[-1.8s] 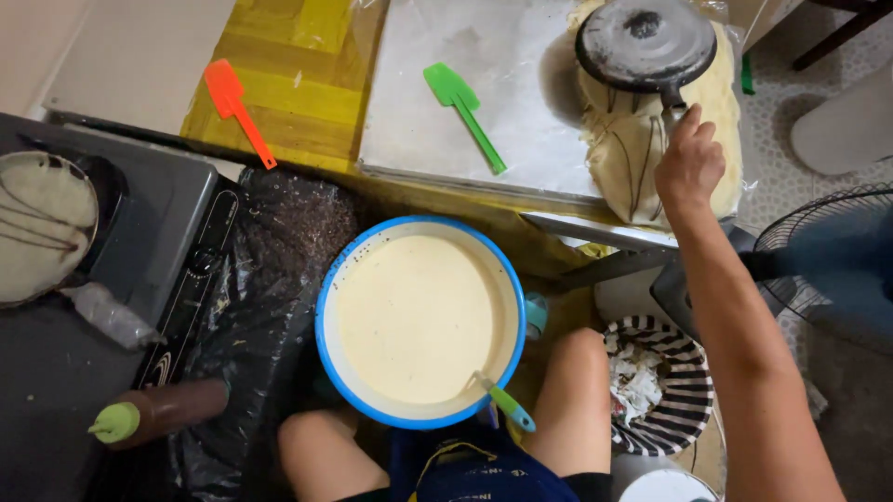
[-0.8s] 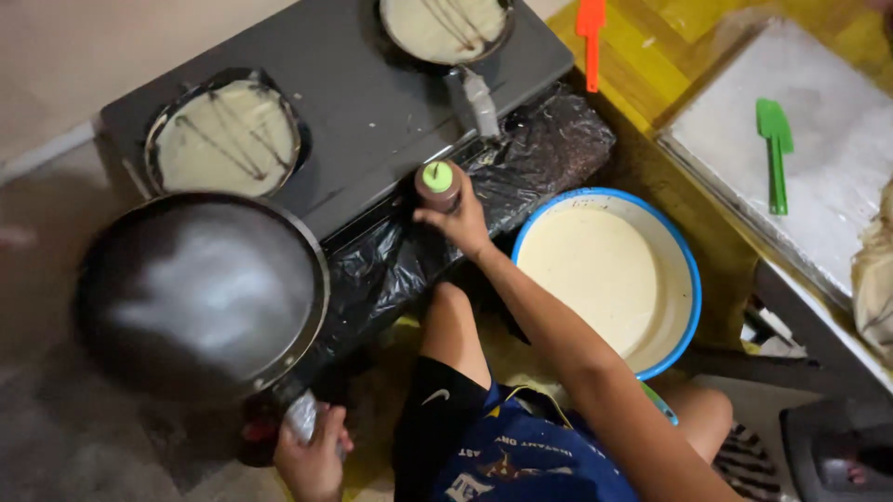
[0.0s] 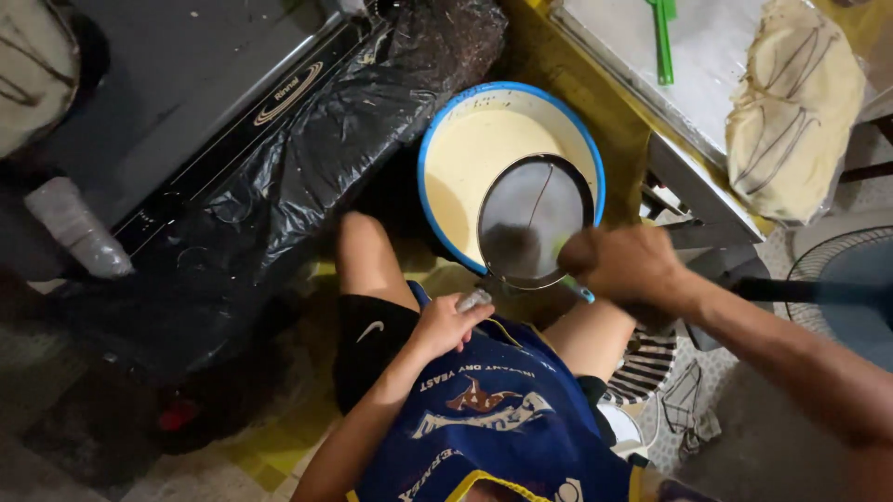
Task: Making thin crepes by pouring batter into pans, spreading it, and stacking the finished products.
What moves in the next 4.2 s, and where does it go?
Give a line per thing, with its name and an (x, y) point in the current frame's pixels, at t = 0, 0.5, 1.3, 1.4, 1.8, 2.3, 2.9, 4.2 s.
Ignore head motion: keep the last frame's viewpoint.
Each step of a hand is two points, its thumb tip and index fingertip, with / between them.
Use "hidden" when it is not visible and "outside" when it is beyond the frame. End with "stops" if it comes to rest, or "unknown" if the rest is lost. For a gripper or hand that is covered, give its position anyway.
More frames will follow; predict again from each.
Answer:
small black frying pan with wrapped handle: (534, 220) (418, 132) (483, 179) (500, 185) (517, 184) (523, 162) (493, 140) (599, 199)
chocolate squeeze bottle with green cap: (614, 272) (585, 156) (318, 105) stops
ladle with green handle: (578, 289) (578, 289) (563, 269) (568, 251) (633, 226) (590, 202) (589, 153) (628, 196)
left hand: (491, 308)/(476, 322) (430, 288)/(418, 298) (450, 290)/(429, 308) (457, 280)/(436, 299) (457, 256)/(427, 262) (470, 221)/(459, 241) (464, 233)/(475, 252) (528, 272)/(517, 285)
right hand: (587, 276)/(602, 246) (559, 158)/(590, 112) (583, 269)/(590, 274) (595, 257)/(597, 261) (697, 259)/(697, 260) (657, 264)/(656, 232) (659, 228)/(662, 191) (660, 277)/(675, 246)

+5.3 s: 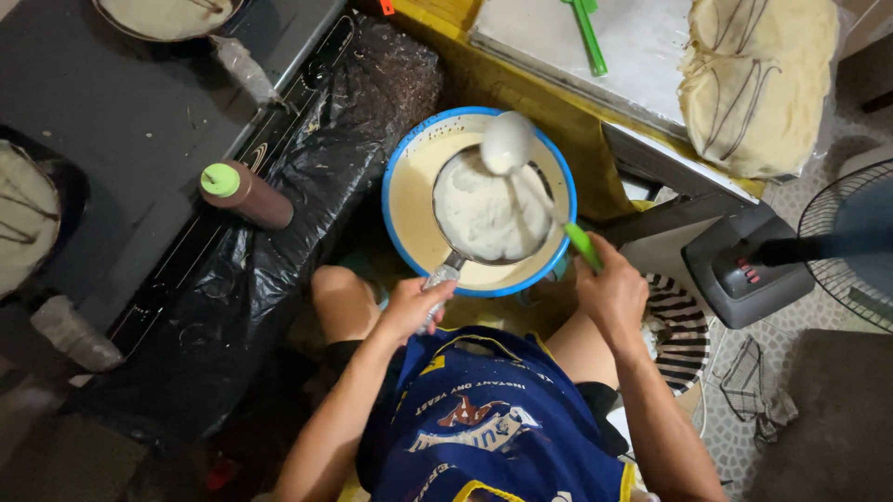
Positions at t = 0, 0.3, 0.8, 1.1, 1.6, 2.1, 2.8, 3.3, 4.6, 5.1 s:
small black frying pan with wrapped handle: (493, 205) (490, 196) (492, 209) (453, 181) (378, 59) outside (166, 8) stops
small black frying pan with wrapped handle: (167, 14) (167, 14) (167, 14) (167, 14) outside outside (829, 3) (800, 12) outside (705, 6)
ladle with green handle: (547, 202) (562, 242) (541, 274) (517, 263) (536, 299) stops
left hand: (452, 284)/(445, 297) (420, 283)/(401, 272) (415, 281)/(405, 265) (420, 268)/(408, 276) (365, 171)/(368, 191) (262, 41)/(276, 55) (359, 247)/(406, 265) (423, 260)/(447, 275) (435, 269)/(458, 281) (274, 94)/(199, 127)
right hand: (583, 264)/(592, 240) (600, 280)/(604, 261) (563, 295)/(560, 285) (498, 268)/(510, 246) (192, 15)/(187, 29) (640, 113)/(626, 123) (770, 161)/(808, 124) (783, 148)/(813, 108) (852, 120)/(863, 113) unknown

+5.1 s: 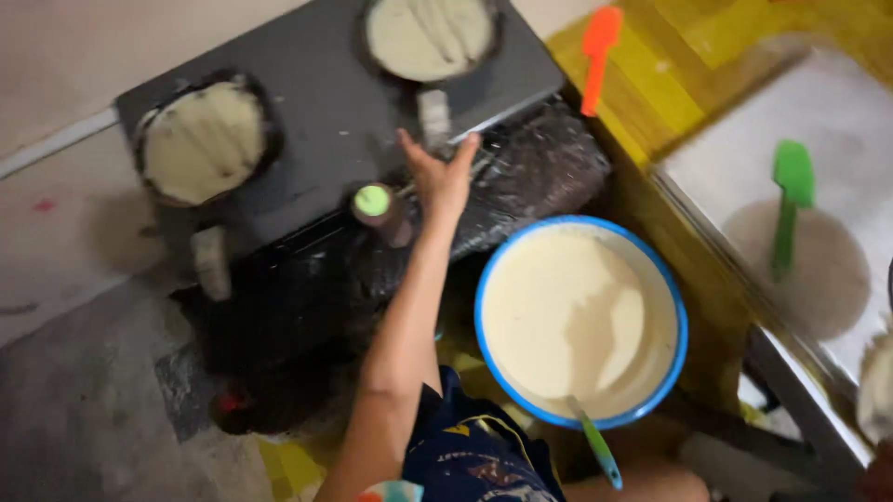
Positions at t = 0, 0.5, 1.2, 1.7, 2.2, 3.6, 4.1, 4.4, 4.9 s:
small black frying pan with wrapped handle: outside (745, 213) (99, 254) (72, 289) (72, 315) hidden hidden (239, 139) (239, 139)
small black frying pan with wrapped handle: (204, 142) (204, 142) (204, 142) (204, 142) (238, 152) outside (750, 184) (354, 184) (323, 251)
chocolate squeeze bottle with green cap: (381, 213) (381, 213) (381, 213) (381, 213) (381, 213) (381, 213) (381, 213) (412, 217) (465, 222)
left hand: (475, 137)/(405, 133) (450, 80)/(455, 113) (230, 419)/(227, 432) (147, 428)/(184, 420) (152, 390)/(180, 390) unknown

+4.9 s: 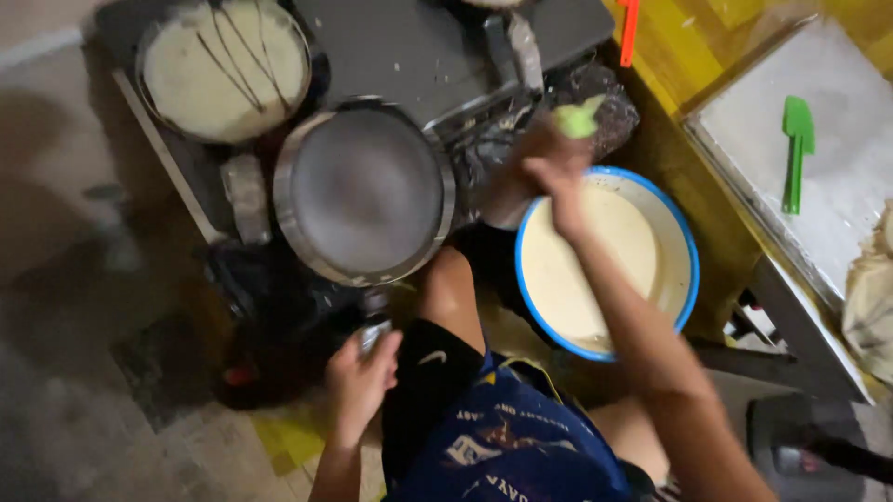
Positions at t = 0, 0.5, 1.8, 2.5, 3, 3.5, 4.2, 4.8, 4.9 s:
small black frying pan with wrapped handle: (364, 195) (620, 286) (570, 234) (606, 238) (610, 213) (610, 197) (667, 287) (689, 288) (700, 287)
chocolate squeeze bottle with green cap: (537, 165) (699, 340) (470, 144) stops
ladle with green handle: (650, 371) (650, 371) (629, 343) (697, 330) (692, 272) (692, 270) (673, 298) (747, 292) (732, 294)
left hand: (393, 338)/(390, 337) (553, 360)/(535, 370) (511, 336)/(490, 346) (541, 290)/(510, 283) (561, 262)/(540, 285) (565, 295)/(559, 313) (599, 331)/(574, 338) (605, 364)/(587, 371) (608, 366)/(591, 373)
right hand: (534, 168)/(559, 133) (654, 349)/(669, 321) (656, 355)/(664, 362) (771, 401)/(783, 388) (754, 370)/(776, 337) (762, 375)/(788, 340) (716, 383)/(732, 367) (783, 408)/(823, 382) (783, 411)/(817, 380)

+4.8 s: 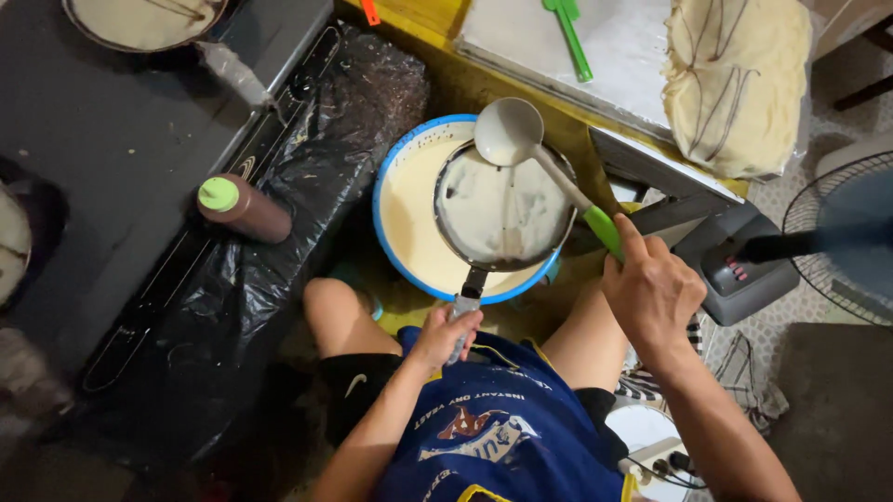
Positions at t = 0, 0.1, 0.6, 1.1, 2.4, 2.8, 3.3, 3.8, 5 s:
small black frying pan with wrapped handle: (147, 18) (147, 18) (147, 18) (147, 18) (147, 18) outside outside (778, 45) (484, 19)
small black frying pan with wrapped handle: (504, 204) (507, 199) (498, 192) (485, 187) (453, 178) (391, 118) outside outside outside
ladle with green handle: (558, 176) (549, 185) (572, 191) (553, 224) (488, 274) (508, 278) (533, 284) stops
left hand: (480, 310)/(474, 324) (481, 310)/(476, 325) (469, 309)/(467, 317) (448, 305)/(445, 318) (387, 268)/(377, 267) (387, 240)/(392, 255) (213, 46)/(239, 66) (243, 147)/(311, 167) (513, 233)/(474, 188)
right hand: (614, 258)/(621, 219) (614, 260)/(616, 221) (633, 272)/(645, 233) (623, 274)/(632, 250) (454, 273)/(464, 260) (183, 31)/(175, 54) (521, 57)/(488, 55) (720, 186)/(721, 186) (565, 177)/(529, 203)

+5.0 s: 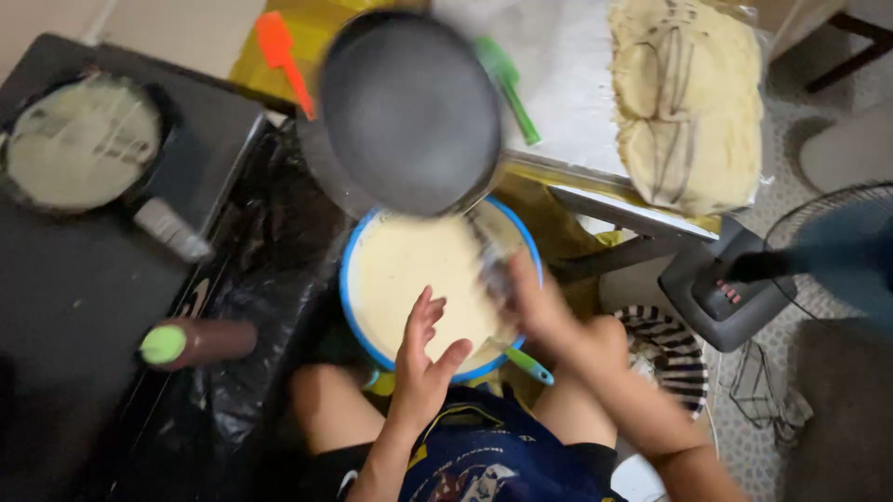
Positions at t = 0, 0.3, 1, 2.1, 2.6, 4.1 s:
small black frying pan with wrapped handle: (410, 114) (88, 382) (345, 339) outside (352, 321) (378, 280)
chocolate squeeze bottle with green cap: (198, 342) (262, 343) (415, 347) (229, 315) (216, 319) (216, 319)
ladle with green handle: (522, 360) (522, 360) (522, 360) hidden (526, 320) (458, 247)
left hand: (469, 345)/(428, 290) (296, 478)/(285, 456) (369, 443)/(373, 464) outside (371, 452)/(378, 462) (364, 367)/(385, 388)
right hand: (523, 256)/(495, 279) (325, 333)/(330, 327) (430, 379)/(430, 323) (236, 347)/(228, 284) (545, 332)/(551, 333) (537, 292)/(512, 272)

